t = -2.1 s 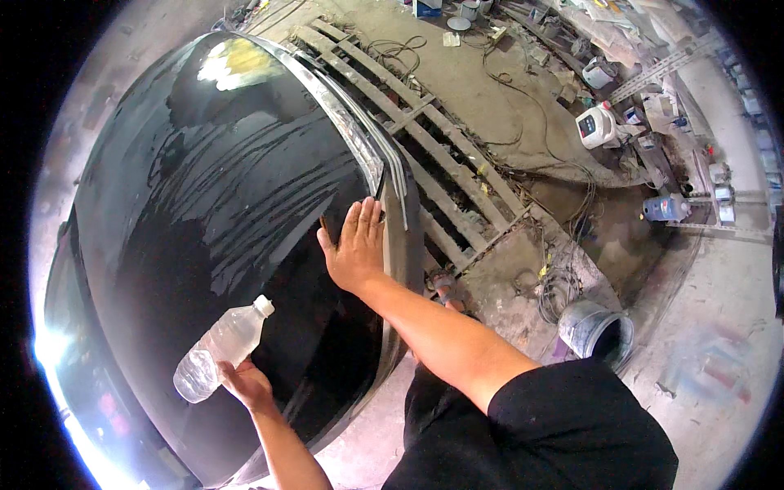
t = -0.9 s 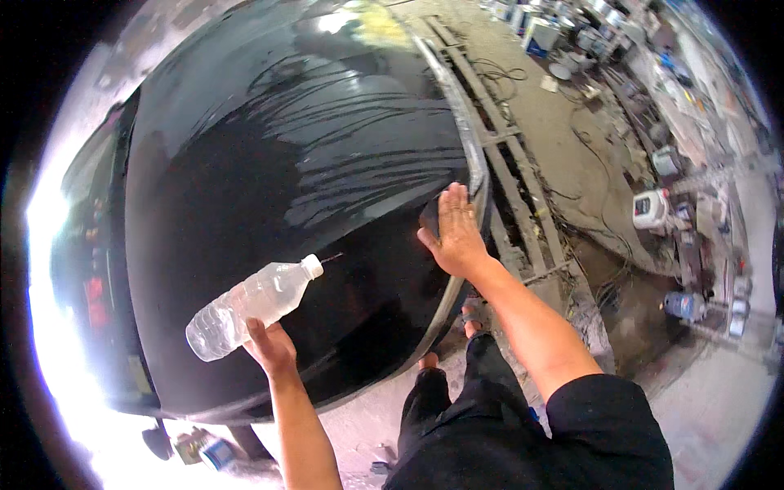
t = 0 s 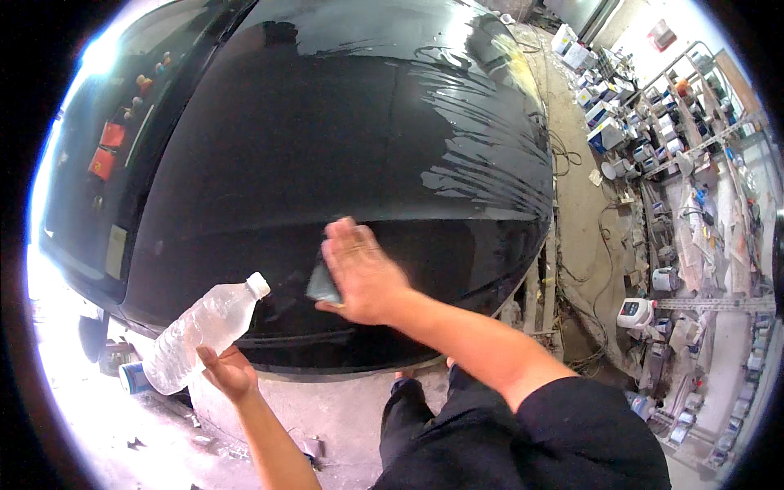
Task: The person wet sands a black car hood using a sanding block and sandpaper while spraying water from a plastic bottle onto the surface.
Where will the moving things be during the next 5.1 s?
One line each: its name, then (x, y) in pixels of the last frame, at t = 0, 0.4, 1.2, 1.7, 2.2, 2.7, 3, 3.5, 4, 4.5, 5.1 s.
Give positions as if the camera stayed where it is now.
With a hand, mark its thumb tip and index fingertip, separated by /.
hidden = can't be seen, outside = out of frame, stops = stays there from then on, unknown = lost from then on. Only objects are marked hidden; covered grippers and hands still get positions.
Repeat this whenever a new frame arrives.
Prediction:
clear plastic water bottle: (205, 334) (199, 341) (179, 364) (188, 338) (228, 337) (249, 344) (248, 341) (262, 336) (228, 344) (211, 356) (175, 407)
sanding block with dark sandpaper: (336, 268) (448, 260) (370, 265) (384, 262) (430, 272) (481, 259) (450, 272) (502, 277) (455, 278) (423, 310) (253, 343)
left hand: (198, 347)/(192, 316) (197, 351)/(185, 328) (178, 374)/(167, 357) (182, 350)/(180, 325) (226, 354)/(219, 316) (256, 358)/(236, 315) (252, 362)/(237, 316) (265, 359)/(241, 316) (236, 357)/(216, 326) (214, 362)/(194, 335) (180, 409)/(160, 400)
right hand: (326, 300)/(336, 235) (419, 286)/(433, 230) (349, 294)/(353, 236) (367, 296)/(377, 234) (420, 300)/(441, 248) (455, 277)/(498, 230) (431, 305)/(454, 244) (484, 283)/(522, 251) (433, 310)/(454, 256) (425, 333)/(413, 288) (266, 349)/(241, 317)

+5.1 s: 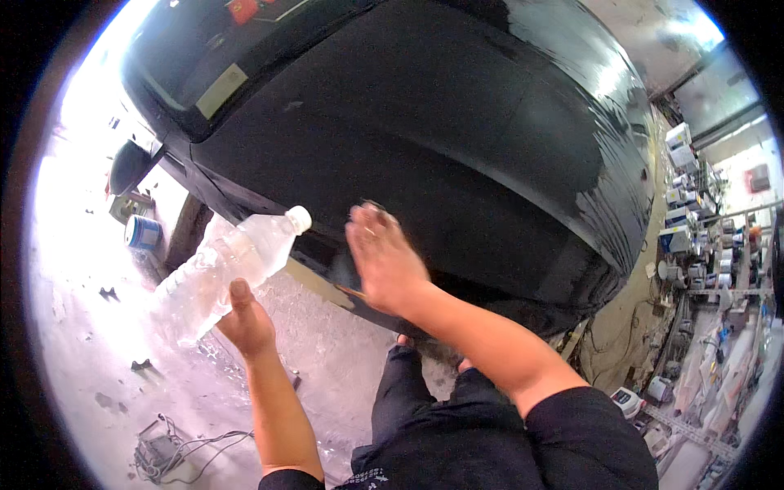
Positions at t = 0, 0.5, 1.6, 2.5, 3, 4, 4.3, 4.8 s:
clear plastic water bottle: (227, 274) (225, 240) (427, 241) (295, 222) (330, 269) (315, 287) (320, 299) (455, 361)
sanding block with dark sandpaper: (359, 251) (431, 258) (596, 281) (418, 243) (365, 233) (328, 253) (333, 262) (477, 326)
left hand: (236, 280)/(206, 259) (225, 246)/(209, 228) (447, 261)/(412, 207) (319, 251)/(283, 196) (295, 261)/(297, 207) (281, 169)/(240, 173) (222, 144)/(201, 154) (386, 241)/(328, 227)
right hand: (369, 263)/(362, 220) (414, 285)/(431, 231) (594, 272)/(612, 275) (395, 249)/(410, 217) (327, 247)/(325, 244) (290, 284)/(322, 245) (300, 301)/(333, 246) (446, 355)/(446, 316)

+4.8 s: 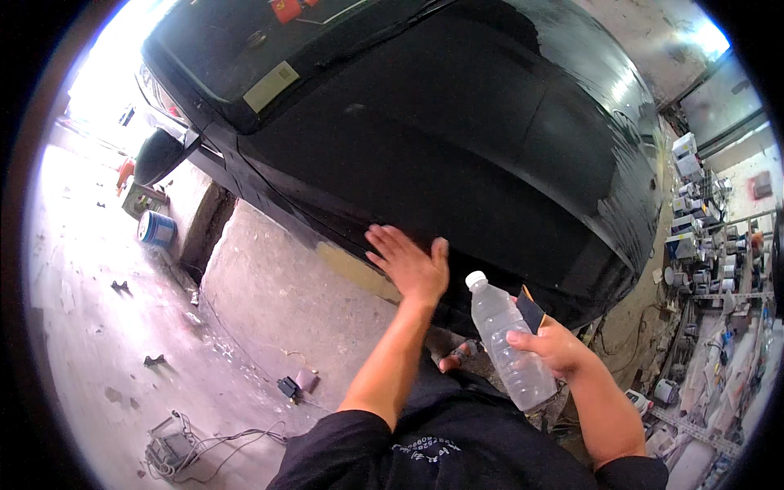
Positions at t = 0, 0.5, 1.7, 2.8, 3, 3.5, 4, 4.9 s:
clear plastic water bottle: (511, 342) (469, 323) (488, 337) (451, 228) (449, 211) (505, 273) (464, 282) (534, 380)
sanding block with dark sandpaper: (529, 311) (493, 297) (526, 332) (486, 213) (481, 203) (545, 280) (491, 273) (552, 369)
left hand: (439, 240)/(386, 227) (349, 157)/(316, 138) (532, 181)/(527, 143) (456, 98)/(444, 65) (443, 47)/(419, 25) (585, 168)/(588, 138) (404, 60)/(383, 41) (505, 206)/(502, 166)
right hand: (506, 336)/(500, 305) (464, 315)/(468, 281) (493, 333)/(500, 306) (455, 208)/(455, 198) (450, 194)/(454, 187) (515, 261)/(514, 254) (469, 269)/(482, 251) (544, 374)/(541, 345)

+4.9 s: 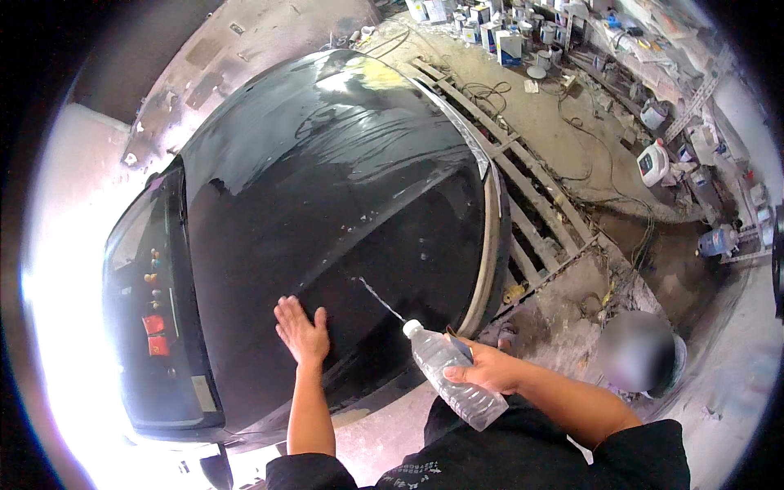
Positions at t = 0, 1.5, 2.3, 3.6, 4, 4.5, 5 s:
clear plastic water bottle: (454, 376) (523, 352) (423, 444) (391, 418) (322, 434) (413, 352) (539, 281)
sanding block with dark sandpaper: (461, 349) (532, 328) (426, 421) (376, 392) (313, 412) (411, 319) (542, 257)
left hand: (320, 311)/(290, 298) (483, 226)/(480, 196) (346, 395)/(318, 379) (258, 395)/(265, 416) (238, 407)/(233, 420) (331, 293)/(293, 294) (476, 190)/(456, 165)
right hand: (444, 372)/(435, 346) (523, 344)/(515, 321) (411, 445)/(406, 418) (377, 424)/(373, 393) (305, 443)/(314, 406) (397, 349)/(390, 323) (532, 270)/(521, 253)

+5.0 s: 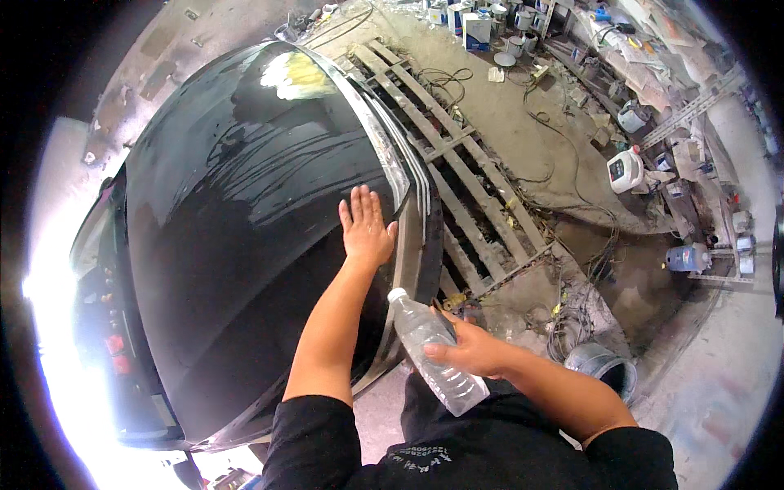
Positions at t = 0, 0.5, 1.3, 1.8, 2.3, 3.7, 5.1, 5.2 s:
clear plastic water bottle: (437, 353) (444, 346) (393, 344) (386, 362) (364, 356) (200, 316) (171, 372) (173, 372)
sanding block with dark sandpaper: (446, 325) (449, 315) (386, 309) (382, 325) (360, 319) (296, 278) (211, 355) (226, 344)
left hand: (393, 222)/(372, 192) (388, 333)/(380, 301) (422, 459)/(443, 454) (422, 479)/(440, 474) (339, 426)/(327, 418) (199, 317)/(206, 302) (169, 374)/(172, 359) (172, 373)/(175, 359)
right hand: (424, 348)/(427, 312) (430, 341)/(422, 315) (377, 331)/(377, 329) (370, 357)/(361, 337) (344, 354)/(340, 330) (306, 284)/(285, 265) (219, 356)/(202, 346) (234, 346)/(214, 336)

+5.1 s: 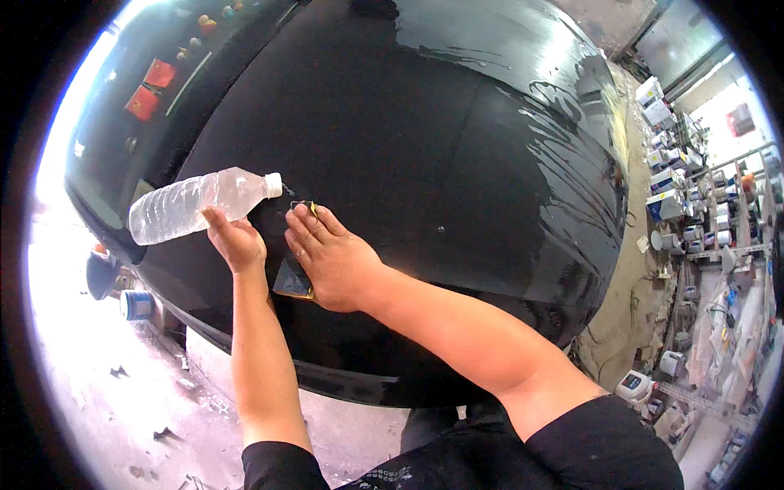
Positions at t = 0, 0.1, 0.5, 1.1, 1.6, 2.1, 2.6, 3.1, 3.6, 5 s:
clear plastic water bottle: (202, 206) (205, 208) (210, 207) (200, 201) (314, 193) (469, 182) (473, 182) (460, 183) (444, 183) (471, 193)
sanding block with dark sandpaper: (300, 255) (339, 267) (357, 256) (478, 258) (568, 284) (577, 308) (598, 264) (578, 272) (570, 301) (614, 228)
left hand: (201, 211)/(217, 186) (206, 214)/(221, 189) (213, 214)/(228, 188) (202, 208)/(217, 186) (333, 208)/(347, 168) (494, 203)/(474, 170) (488, 197)/(473, 164) (475, 198)/(462, 166) (458, 192)/(447, 163) (494, 215)/(465, 174)
right hand: (314, 271)/(295, 228) (350, 282)/(329, 237) (342, 292)/(352, 230) (458, 269)/(494, 229) (552, 275)/(584, 266) (561, 308)/(592, 297) (594, 251)/(614, 253) (565, 269)/(591, 254) (556, 306)/(582, 283) (611, 215)/(624, 215)

